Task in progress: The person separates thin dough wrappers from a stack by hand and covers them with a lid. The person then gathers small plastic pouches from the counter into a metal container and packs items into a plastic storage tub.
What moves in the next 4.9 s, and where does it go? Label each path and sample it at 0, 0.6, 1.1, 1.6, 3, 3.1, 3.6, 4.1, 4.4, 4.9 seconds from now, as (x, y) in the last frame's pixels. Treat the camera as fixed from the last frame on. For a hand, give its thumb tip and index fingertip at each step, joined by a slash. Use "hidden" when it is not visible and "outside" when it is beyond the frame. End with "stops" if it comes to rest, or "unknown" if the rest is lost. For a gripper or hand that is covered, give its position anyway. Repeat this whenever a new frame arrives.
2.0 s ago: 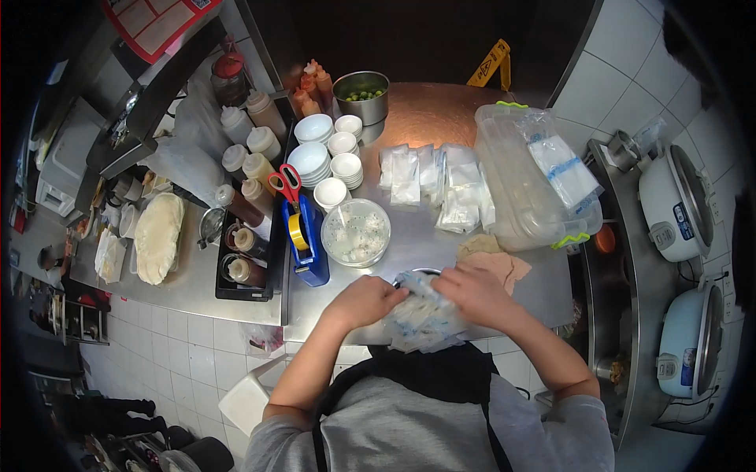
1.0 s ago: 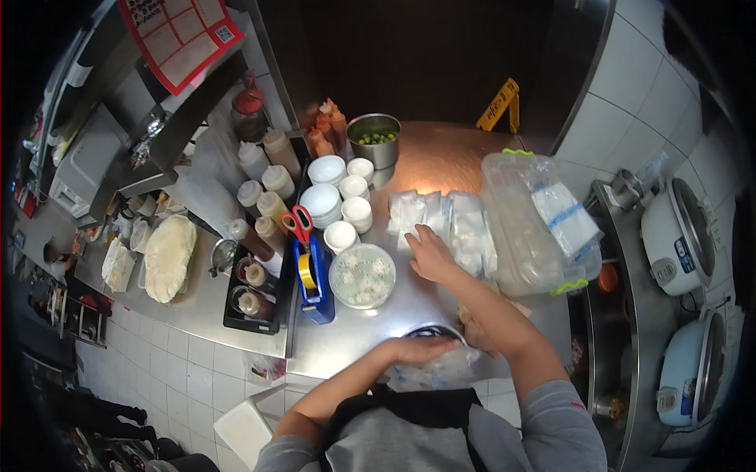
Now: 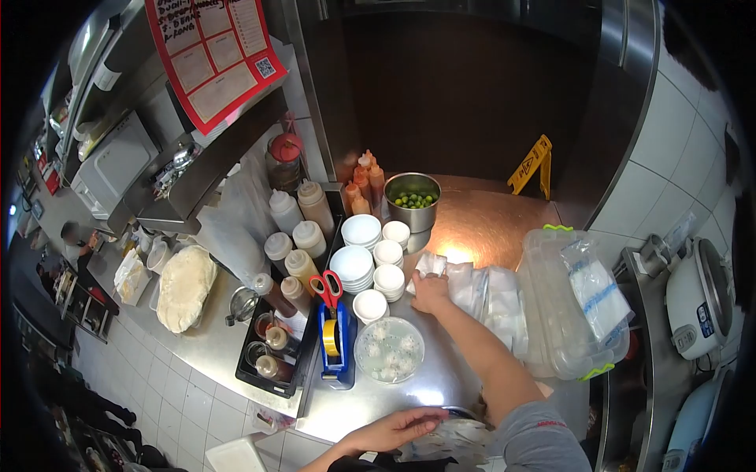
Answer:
stack of small plastic pouches: (429, 269) (452, 339) (499, 390) (455, 433) hidden hidden hidden hidden hidden hidden
bunch of small plastic pouches: (461, 283) (461, 283) (461, 283) (461, 283) (481, 323) (481, 366) (461, 396) (485, 383) (463, 413) hidden
single small plastic pouch: hidden hidden hidden hidden (441, 344) (452, 370) stops
left hand: (430, 426)/(445, 415) (434, 346)/(400, 308) (446, 380)/(454, 371) (471, 470)/(468, 439) (442, 457)/(451, 431) (439, 442)/(443, 428) (441, 429)/(434, 421) (460, 436)/(468, 410) outside/(477, 434) (424, 419)/(425, 416)
right hand: (422, 296)/(420, 272) (479, 337)/(465, 313) (513, 378)/(512, 355) (471, 421)/(457, 411) (509, 328)/(513, 309) (511, 363)/(513, 344) (492, 417)/(481, 408) (504, 398)/(505, 380) (485, 419)/(482, 410) (447, 430)/(447, 425)

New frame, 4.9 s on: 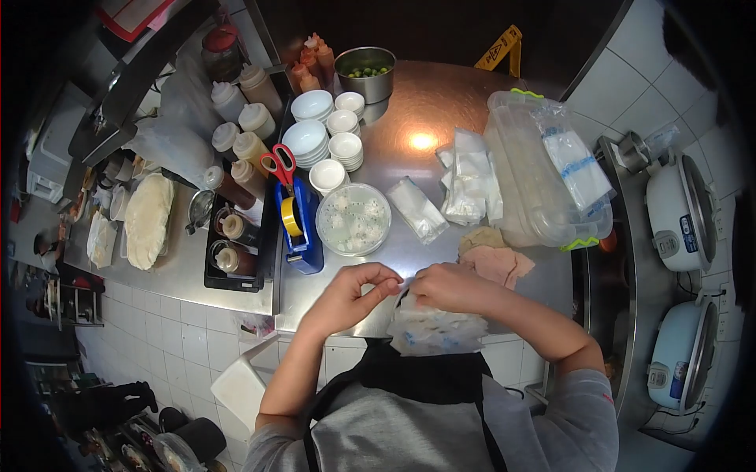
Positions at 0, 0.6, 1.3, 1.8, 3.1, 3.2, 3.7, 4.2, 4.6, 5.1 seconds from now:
metal container filled with plastic pouches: (437, 323) (448, 321) (444, 312) (451, 314) (465, 337) (467, 337) (465, 342) (457, 329) (453, 338) (458, 325)
single small plastic pouch: (417, 209) (414, 210) (495, 255) hidden hidden hidden hidden hidden hidden hidden
few clear plastic pouches: (465, 197) (465, 197) (465, 197) (465, 197) (480, 279) (479, 275) (471, 271) (488, 274) (493, 277) (480, 264)
left hand: (396, 285)/(397, 283) (469, 309)/(472, 292) (448, 275)/(449, 264) (453, 338)/(454, 306) (463, 350)/(462, 320) (460, 350)/(462, 325) (466, 309)/(454, 299) (432, 309)/(426, 289) (434, 307)/(440, 294) (439, 302)/(444, 289)
right hand: (425, 301)/(425, 296) (419, 215)/(425, 200) (513, 247)/(501, 245) (454, 288)/(451, 283) (518, 283)/(521, 276) (510, 283)/(513, 277) (499, 277)/(498, 266) (525, 280)/(529, 282) (531, 281)/(533, 277) (477, 294)/(478, 294)

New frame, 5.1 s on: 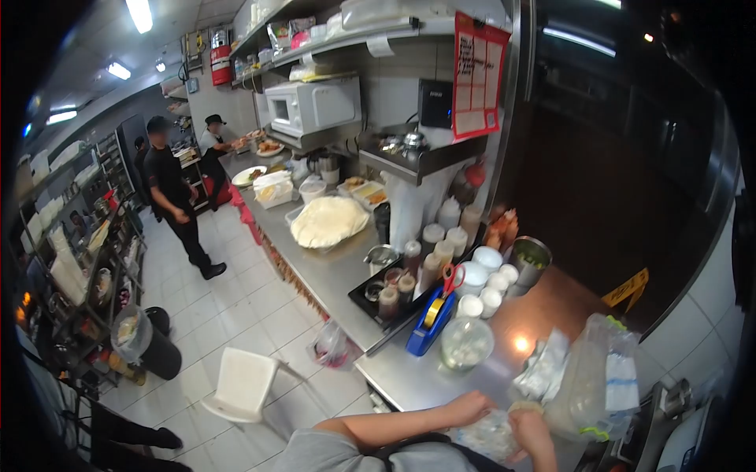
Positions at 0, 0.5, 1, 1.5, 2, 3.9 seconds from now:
metal container filled with plastic pouches: (487, 434) (487, 431) (438, 425) (276, 339) (281, 219) (334, 162)
left hand: (486, 414)/(494, 409) (455, 420)/(467, 411) (398, 422)/(407, 402) (247, 343)/(265, 342) (266, 223)/(271, 227) (335, 170)/(340, 172)
right hand: (512, 421)/(512, 423) (518, 440)/(514, 433) (475, 418)/(454, 415) (339, 353)/(325, 358) (327, 330)/(325, 332) (337, 267)/(345, 270)

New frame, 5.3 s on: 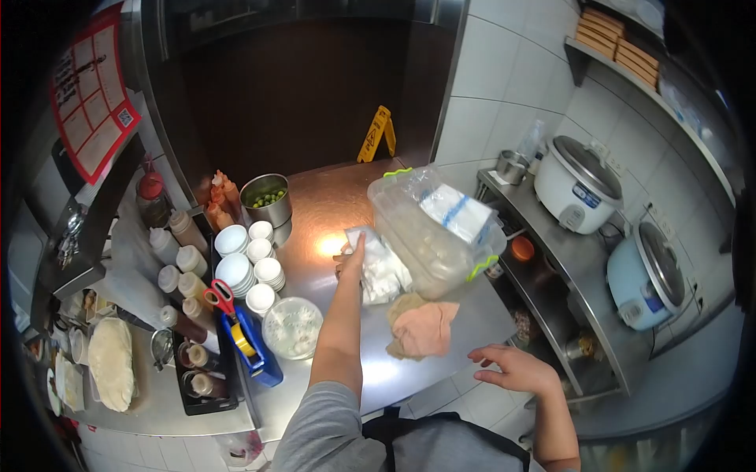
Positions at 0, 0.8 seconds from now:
left hand: (366, 232)/(338, 252) (395, 263)/(357, 253)
right hand: (478, 378)/(475, 359) (466, 213)/(468, 203)

